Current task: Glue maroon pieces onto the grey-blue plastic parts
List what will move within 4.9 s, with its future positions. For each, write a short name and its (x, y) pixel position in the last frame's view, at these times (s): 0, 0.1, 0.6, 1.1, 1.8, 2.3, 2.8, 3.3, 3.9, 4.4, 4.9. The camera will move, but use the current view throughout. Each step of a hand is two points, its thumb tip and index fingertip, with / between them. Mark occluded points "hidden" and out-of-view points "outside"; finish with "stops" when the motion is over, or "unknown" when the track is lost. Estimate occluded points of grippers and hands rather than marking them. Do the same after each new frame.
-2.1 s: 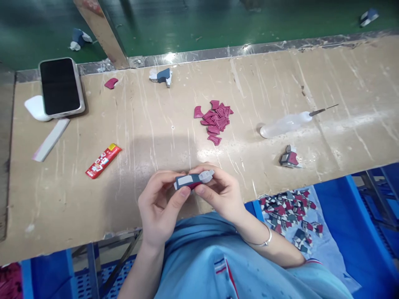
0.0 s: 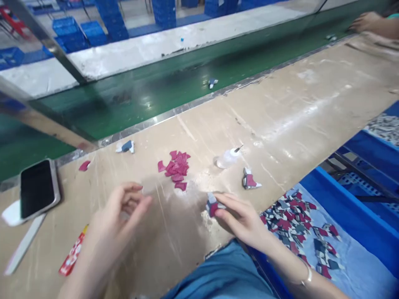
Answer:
grey-blue plastic part with maroon piece: (214, 206) (226, 200) (239, 181) (246, 180) stops
grey-blue plastic part: (213, 83) (213, 83) (201, 85) (184, 115) (158, 244) (157, 241) (161, 238) stops
translucent glue bottle with needle tip: (228, 159) (228, 159) (228, 159) (228, 159) (222, 170) (200, 219) (199, 223) (200, 229) (198, 236) (198, 239) (206, 235)
left hand: (153, 194)/(142, 191) (156, 156)/(148, 157) (204, 94)/(201, 86) (166, 129)/(147, 129) (159, 235)/(140, 219) (176, 237)/(157, 212) (177, 240)/(157, 214) (176, 239)/(156, 214) (176, 239)/(157, 213) (175, 240)/(158, 214) (175, 239)/(155, 214)
right hand: (212, 212)/(201, 198) (231, 203)/(217, 187) (243, 183)/(235, 170) (260, 194)/(250, 183) (218, 154)/(214, 169) (190, 232)/(193, 209) (190, 239)/(191, 213) (188, 249)/(193, 216) (186, 257)/(191, 221) (186, 257)/(189, 227) (193, 255)/(195, 224)

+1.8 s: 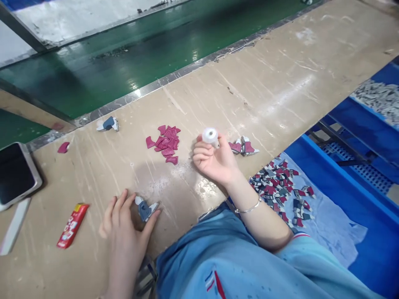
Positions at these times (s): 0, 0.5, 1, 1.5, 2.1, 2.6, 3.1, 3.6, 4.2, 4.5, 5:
grey-blue plastic part: (145, 208) (152, 208) (155, 206) (155, 206) (155, 205) (155, 205) (153, 206) (152, 206) (153, 206) (149, 208) (146, 209)
translucent glue bottle with needle tip: (210, 139) (188, 185) (189, 188) (189, 193) (187, 199) (186, 202) (194, 198) (187, 204) (183, 193) (201, 159) (203, 142)
left hand: (153, 208)/(133, 195) (168, 206)/(148, 187) (169, 208)/(148, 188) (168, 208)/(147, 188) (168, 207)/(148, 187) (168, 209)/(149, 188) (168, 208)/(145, 188) (167, 207)/(143, 189) (168, 207)/(146, 188) (165, 207)/(145, 190) (163, 207)/(146, 191)
right hand: (206, 122)/(202, 139) (178, 196)/(182, 178) (179, 203)/(181, 181) (177, 211)/(182, 184) (175, 217)/(180, 188) (175, 217)/(179, 193) (182, 215)/(184, 190) (173, 215)/(176, 200) (174, 211)/(174, 187) (202, 146)/(191, 165) (172, 172)/(172, 170)

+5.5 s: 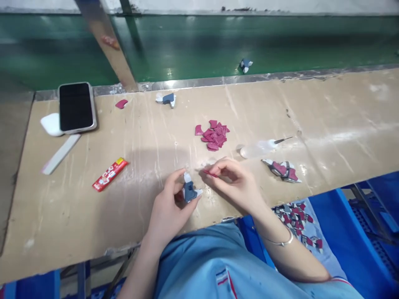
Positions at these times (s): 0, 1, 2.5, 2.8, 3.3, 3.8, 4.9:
flat maroon piece: (209, 173) (192, 188) (181, 189) (181, 193) (192, 202) hidden (193, 197)
left hand: (196, 195)/(186, 172) (191, 195)/(187, 171) (190, 192)/(177, 172) (189, 197)/(176, 175) (193, 205)/(187, 178) (193, 197)/(190, 190) (198, 193)/(190, 199)
right hand: (206, 174)/(208, 176) (199, 200)/(187, 198) (196, 197)/(196, 180) (193, 199)/(197, 187) (190, 201)/(196, 174) (195, 194)/(203, 171) (199, 195)/(189, 171)

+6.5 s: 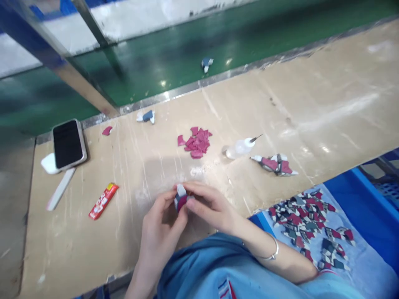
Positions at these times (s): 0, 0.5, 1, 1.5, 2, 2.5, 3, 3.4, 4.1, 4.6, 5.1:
grey-blue plastic part: (181, 199) (236, 184) (252, 168) (254, 162) (261, 163) stops
grey-blue plastic part: (206, 64) (206, 64) (179, 121) (158, 163) (169, 191) (174, 197) (176, 196) (176, 197) (176, 197) (175, 198) (172, 201)
translucent glue bottle with needle tip: (239, 148) (239, 148) (239, 148) (239, 148) (241, 148) (215, 184) (204, 191) (201, 202) (209, 207) (202, 200) (233, 161)
flat maroon piece: (181, 203) (236, 188) (255, 172) (258, 165) stops
left hand: (184, 203)/(183, 192) (177, 131)/(169, 121) unknown
right hand: (183, 203)/(169, 187) (245, 177)/(231, 175) (264, 161)/(250, 151) (256, 169)/(251, 159) (248, 138)/(220, 157) (205, 192)/(200, 178) (193, 200)/(196, 184) (191, 215)/(192, 196) (198, 219)/(198, 197) (195, 213)/(194, 189) (237, 156)/(215, 161)

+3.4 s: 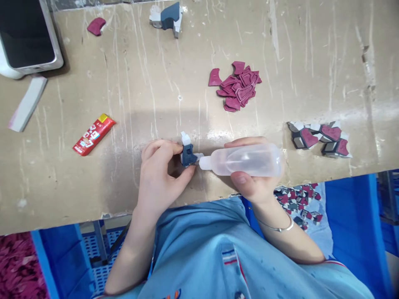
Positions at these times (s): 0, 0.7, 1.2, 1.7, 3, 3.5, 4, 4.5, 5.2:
translucent glue bottle with needle tip: (243, 161) (256, 171) (252, 159) (298, 118) (326, 91) stops
flat maroon piece: hidden hidden hidden hidden (206, 147) (187, 156) (184, 159) (181, 156) (183, 160)
left hand: (186, 163)/(185, 156) (186, 160)/(184, 155) (187, 162)/(185, 155) (191, 163)/(181, 158) (192, 161)/(182, 137) (190, 164)/(184, 140) (193, 169)/(185, 143) (188, 163)/(181, 140) (191, 167)/(183, 142)
right hand: (227, 176)/(223, 153) (236, 183)/(231, 156) (232, 174)/(231, 143) (306, 112)/(262, 115) (210, 153)/(197, 152) (208, 164)/(186, 168) (202, 165)/(185, 164) (193, 170)/(184, 153) (195, 173)/(185, 166)

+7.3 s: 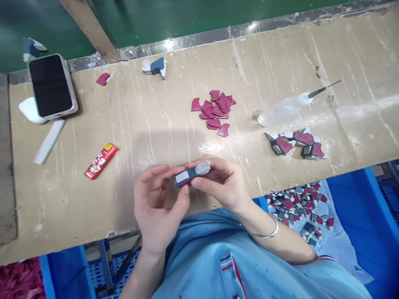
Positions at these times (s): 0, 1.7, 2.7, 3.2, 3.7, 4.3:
grey-blue plastic part: (281, 145) (281, 145) (326, 154) hidden hidden hidden
grey-blue plastic part: (191, 174) (214, 152) hidden hidden hidden hidden
grey-blue plastic part: hidden outside outside outside outside (187, 163)
translucent glue bottle with needle tip: (284, 110) (284, 110) (284, 110) (284, 110) (284, 110) (274, 112)
flat maroon piece: (284, 145) (284, 145) (326, 155) hidden hidden hidden
flat maroon piece: (187, 183) (213, 150) hidden hidden hidden hidden
left hand: (189, 182)/(169, 170) (223, 149)/(193, 144) (272, 28)/(256, 33) (285, 13)/outside outside (189, 175)/(187, 145)
right hand: (186, 182)/(182, 172) (219, 165)/(209, 154) (320, 153)/(313, 150) (306, 183)/(299, 187) (396, 149)/(327, 147) (278, 97)/(254, 121)

